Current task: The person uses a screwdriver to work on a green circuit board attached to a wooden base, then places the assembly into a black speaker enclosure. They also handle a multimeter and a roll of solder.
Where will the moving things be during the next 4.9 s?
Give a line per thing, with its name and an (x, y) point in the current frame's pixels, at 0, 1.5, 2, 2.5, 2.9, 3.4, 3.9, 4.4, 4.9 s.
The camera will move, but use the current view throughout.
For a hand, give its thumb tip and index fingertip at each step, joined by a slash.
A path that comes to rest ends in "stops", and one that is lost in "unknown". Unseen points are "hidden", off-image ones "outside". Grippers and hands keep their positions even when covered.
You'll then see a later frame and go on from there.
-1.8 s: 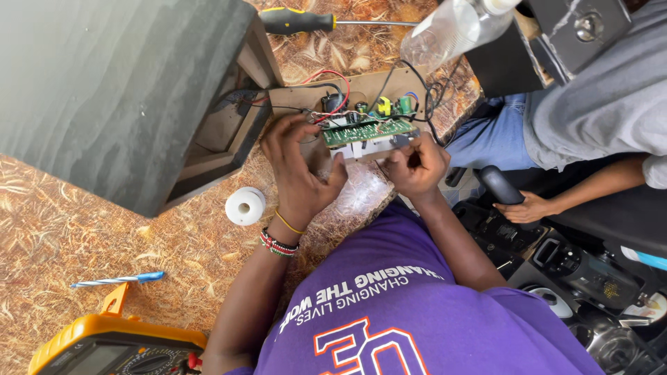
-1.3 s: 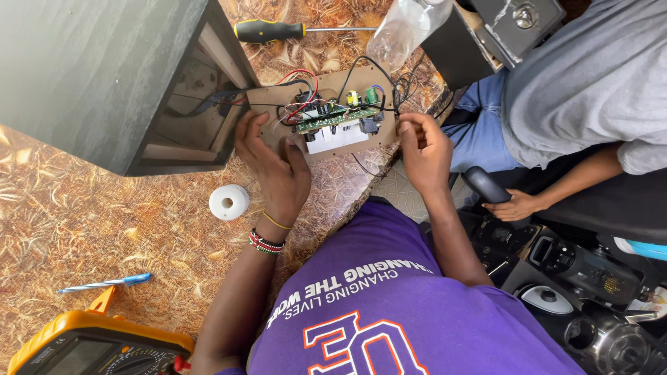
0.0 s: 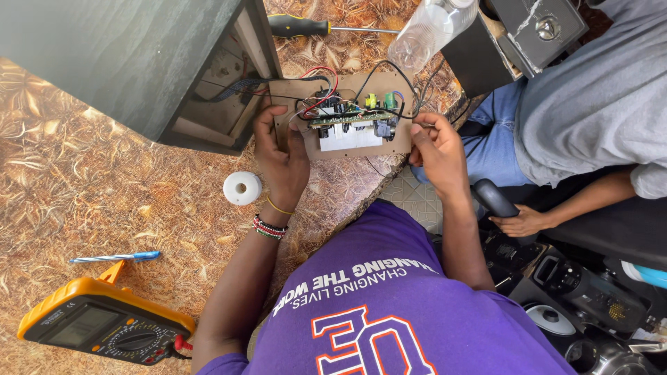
wooden panel with green circuit board: (344, 115) (364, 152) (366, 157) (360, 153) (364, 140) (344, 122) (335, 119) (330, 117) (331, 111)
left hand: (287, 127)/(284, 115) (280, 126)/(279, 115) (268, 124)/(280, 100) (253, 121)/(248, 96) (257, 122)/(238, 88) (270, 132)/(234, 100) (309, 173)/(261, 122) (333, 161)/(271, 139) (333, 163)/(278, 148)
right hand: (415, 128)/(413, 120) (432, 147)/(418, 159) (447, 143)/(430, 164) (441, 120)/(415, 146) (437, 124)/(421, 94) (409, 169)/(404, 59) (387, 173)/(392, 75) (425, 177)/(417, 151) (399, 206)/(396, 205)

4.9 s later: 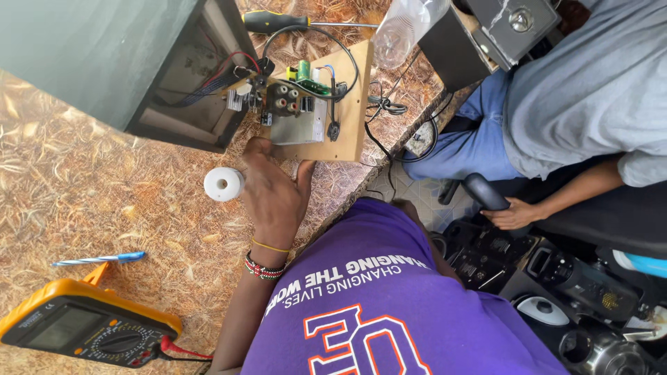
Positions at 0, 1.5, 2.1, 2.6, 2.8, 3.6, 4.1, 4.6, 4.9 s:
wooden panel with green circuit board: (311, 102) (270, 74) (270, 76) (271, 75) (261, 82) (288, 87) (319, 87) (288, 127) (314, 99)
left hand: (315, 155)/(259, 140) (272, 144)/(257, 145) (276, 141)/(260, 146) (276, 144)/(258, 148) (270, 149)/(253, 152) (271, 157)/(258, 151) (272, 177)/(254, 174) (281, 181)/(264, 179) (122, 232)/(143, 200)

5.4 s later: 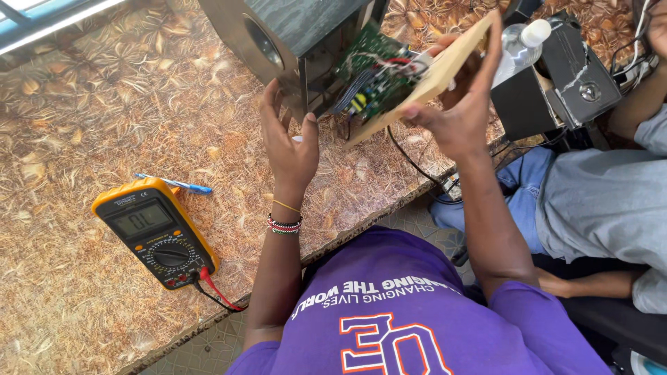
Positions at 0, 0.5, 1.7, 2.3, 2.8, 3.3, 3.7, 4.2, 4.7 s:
wooden panel with green circuit board: (417, 81) (388, 64) (383, 53) (381, 66) (377, 71) (377, 73) (385, 81) (402, 100) (404, 115)
left hand: (308, 112)/(277, 82) (356, 126)/(278, 81) (342, 120)/(280, 77) (345, 122)/(280, 77) (358, 131)/(290, 107) (363, 118)/(296, 109) (369, 133)/(291, 106) (345, 131)/(290, 91) (351, 141)/(354, 162)
right hand: (410, 108)/(498, 16) (345, 101)/(449, 22) (333, 100)/(438, 11) (386, 79)/(419, 3) (404, 65)/(424, 10) (402, 70)/(429, 17) (390, 103)/(439, 31) (396, 133)/(467, 59) (396, 139)/(476, 84)

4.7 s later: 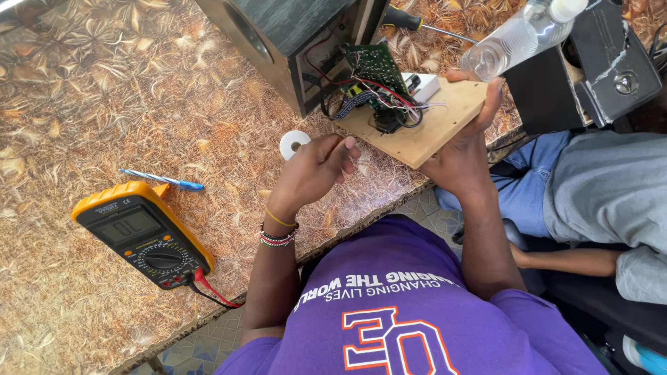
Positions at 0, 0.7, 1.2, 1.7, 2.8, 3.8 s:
wooden panel with green circuit board: (412, 112) (411, 115) (413, 115) (407, 110) (406, 108) (395, 83)
left hand: (351, 139)/(355, 161) (351, 141)/(352, 155) (349, 139)/(350, 154) (347, 141)/(336, 147) (322, 115)/(320, 105) (311, 124)/(317, 95)
right hand: (402, 137)/(499, 84) (404, 131)/(499, 81) (404, 131)/(500, 82) (400, 142)/(499, 77) (383, 152)/(489, 80) (367, 121)/(466, 40)

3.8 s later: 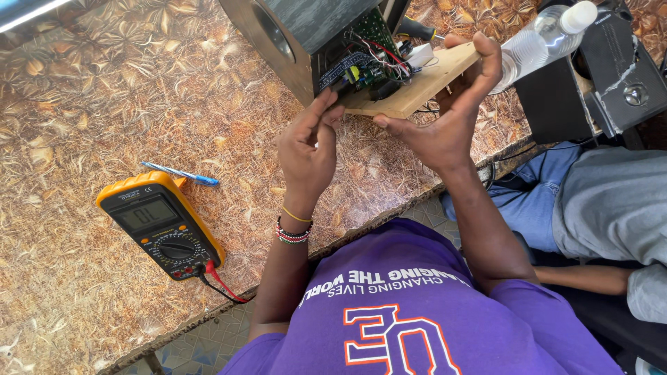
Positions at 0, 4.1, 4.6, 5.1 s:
wooden panel with green circuit board: (409, 81) hidden (467, 59) (441, 39)
black speaker enclosure: (313, 36) (330, 31) (387, 7) (358, 2)
left hand: (325, 121)/(332, 93) outside/(293, 4) outside outside
right hand: (380, 117)/(477, 41) (563, 73)/(586, 48) (485, 39)/(469, 20) (426, 97)/outside

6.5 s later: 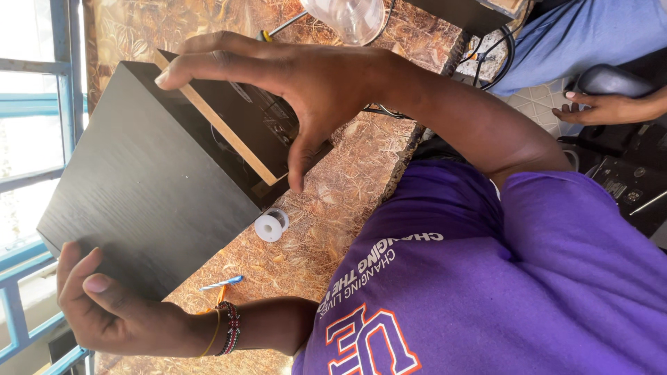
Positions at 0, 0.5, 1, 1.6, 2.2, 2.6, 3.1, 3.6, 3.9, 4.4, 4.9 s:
wooden panel with green circuit board: (235, 117) (231, 121) (245, 121) (238, 123) (264, 104) (257, 108) (247, 113) (236, 119) (239, 115) (247, 120) (251, 119)
black speaker enclosure: (154, 177) (148, 179) (151, 179) (137, 193) (126, 211) (117, 223) (129, 210) (142, 197) (142, 193) (146, 197) (145, 201)
left hand: (85, 281)/(101, 255) (80, 283)/(95, 255) (77, 287)/(95, 255) (65, 312)/(96, 277) (57, 319)/(95, 282) (51, 326)/(93, 281) (50, 327)/(95, 281) (59, 324)/(101, 277) stops
right hand: (296, 194)/(172, 83) (288, 203)/(162, 90) (306, 212)/(237, 114) (335, 135)/(334, 136) (301, 182)/(295, 144) (310, 171)/(336, 160) (313, 182)/(304, 144) (281, 154)/(265, 141) (284, 148)/(260, 123) (284, 141)/(283, 133) (284, 134)/(278, 120)

